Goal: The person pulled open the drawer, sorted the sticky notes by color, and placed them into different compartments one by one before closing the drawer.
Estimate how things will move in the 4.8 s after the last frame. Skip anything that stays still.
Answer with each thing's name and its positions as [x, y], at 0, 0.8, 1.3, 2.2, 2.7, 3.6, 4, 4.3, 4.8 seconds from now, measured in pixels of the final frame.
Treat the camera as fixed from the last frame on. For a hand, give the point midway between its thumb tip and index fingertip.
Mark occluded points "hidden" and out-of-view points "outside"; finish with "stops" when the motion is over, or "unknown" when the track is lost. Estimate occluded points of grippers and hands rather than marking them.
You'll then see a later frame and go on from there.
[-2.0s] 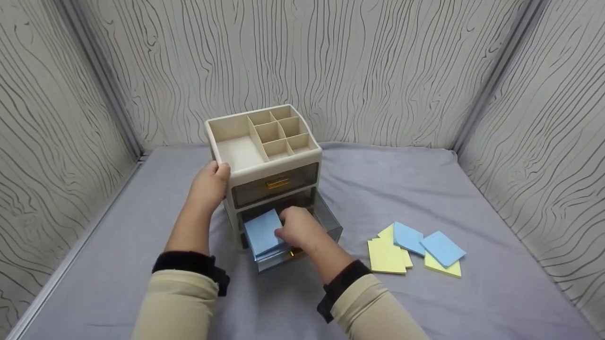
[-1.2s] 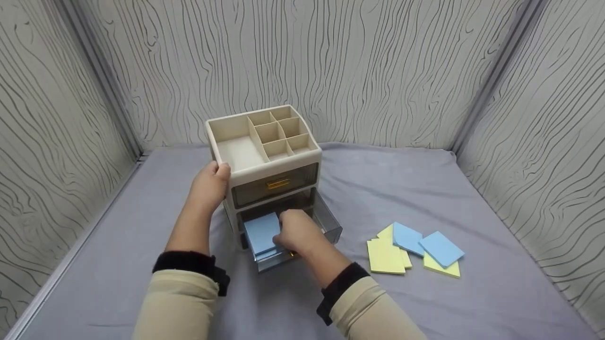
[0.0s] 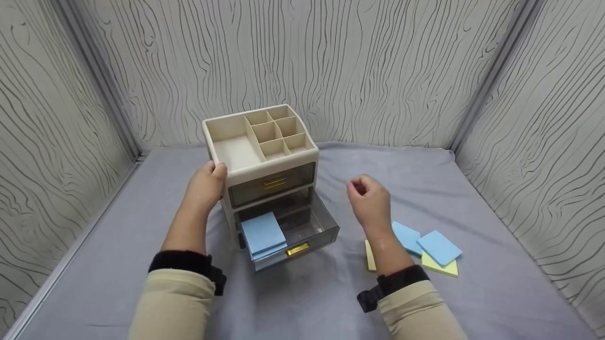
blue sticky note pad: [440, 247] [440, 247] [432, 241] [436, 246] [438, 247] [434, 229] [408, 213] [382, 204] [336, 200]
right hand: [356, 193] [428, 229] [441, 249] [444, 249] [454, 248] [448, 228] [421, 215] [395, 209] [352, 202]

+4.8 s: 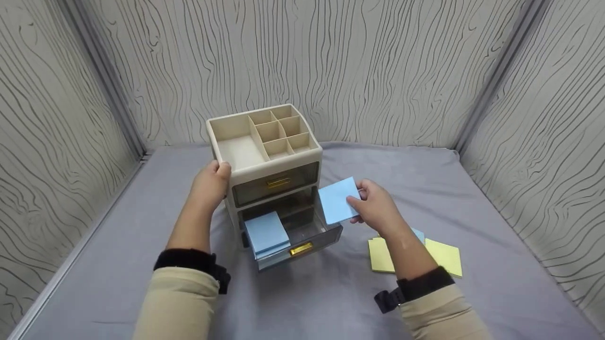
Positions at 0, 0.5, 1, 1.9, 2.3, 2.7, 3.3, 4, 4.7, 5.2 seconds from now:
blue sticky note pad: [339, 200] [313, 206] [301, 218] [298, 224] [298, 227] [296, 229] [296, 230] [302, 228] stops
right hand: [355, 202] [328, 206] [317, 218] [318, 226] [318, 231] [317, 238] [315, 237] [329, 213] [386, 212] [411, 232]

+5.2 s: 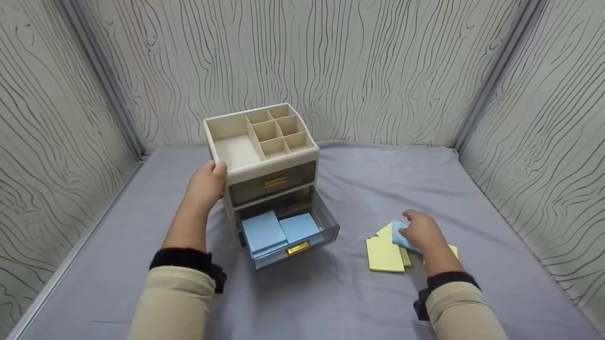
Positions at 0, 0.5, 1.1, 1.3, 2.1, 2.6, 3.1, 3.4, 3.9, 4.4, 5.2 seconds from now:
blue sticky note pad: [402, 236] [398, 233] [397, 234] [396, 236] [399, 240] [405, 246] [403, 242] [397, 227] [367, 202] [330, 203] [302, 211]
right hand: [409, 231] [407, 244] [406, 245] [404, 246] [406, 243] [419, 242] [421, 237] [414, 224] [387, 198] [351, 200] [321, 210]

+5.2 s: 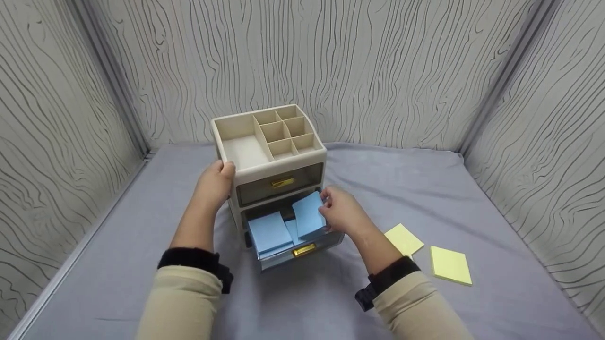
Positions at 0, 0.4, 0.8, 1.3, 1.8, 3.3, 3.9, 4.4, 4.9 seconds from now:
blue sticky note pad: [309, 213] [301, 217] [297, 217] [295, 218] [295, 222] [300, 220] stops
right hand: [327, 212] [318, 214] [314, 211] [316, 217] [316, 222] [321, 243] [325, 263] [321, 266] [320, 265]

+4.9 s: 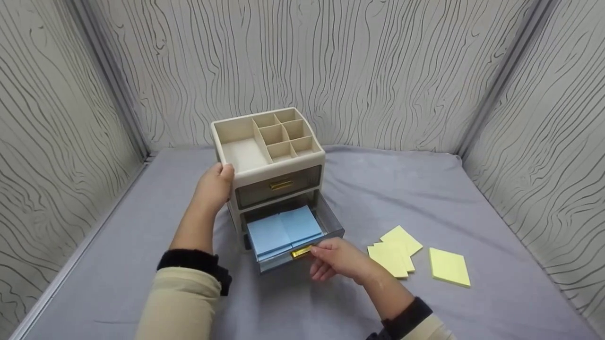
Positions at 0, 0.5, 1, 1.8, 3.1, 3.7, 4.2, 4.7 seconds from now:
translucent drawer with gold handle: [295, 240] [295, 238] [292, 236] [287, 225] [281, 212] stops
right hand: [319, 267] [316, 262] [314, 261] [308, 243] [298, 223] [296, 219] [297, 220] [302, 228]

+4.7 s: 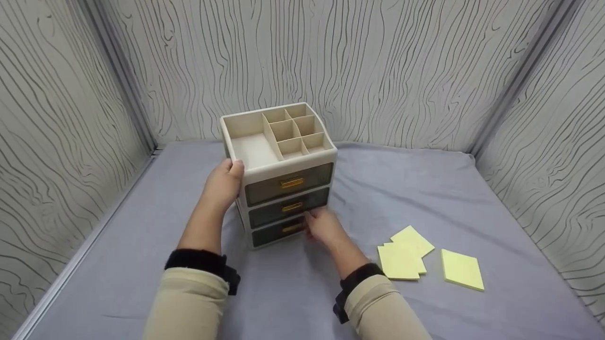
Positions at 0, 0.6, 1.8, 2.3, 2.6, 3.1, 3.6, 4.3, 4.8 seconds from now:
translucent drawer with gold handle: [286, 230] [287, 229] [288, 233] [291, 237] [294, 242] [297, 247] [298, 252] [300, 256] [302, 258]
right hand: [311, 227] [308, 232] [308, 238] [312, 247] [315, 253] [318, 263] [320, 269] [323, 275] [325, 277]

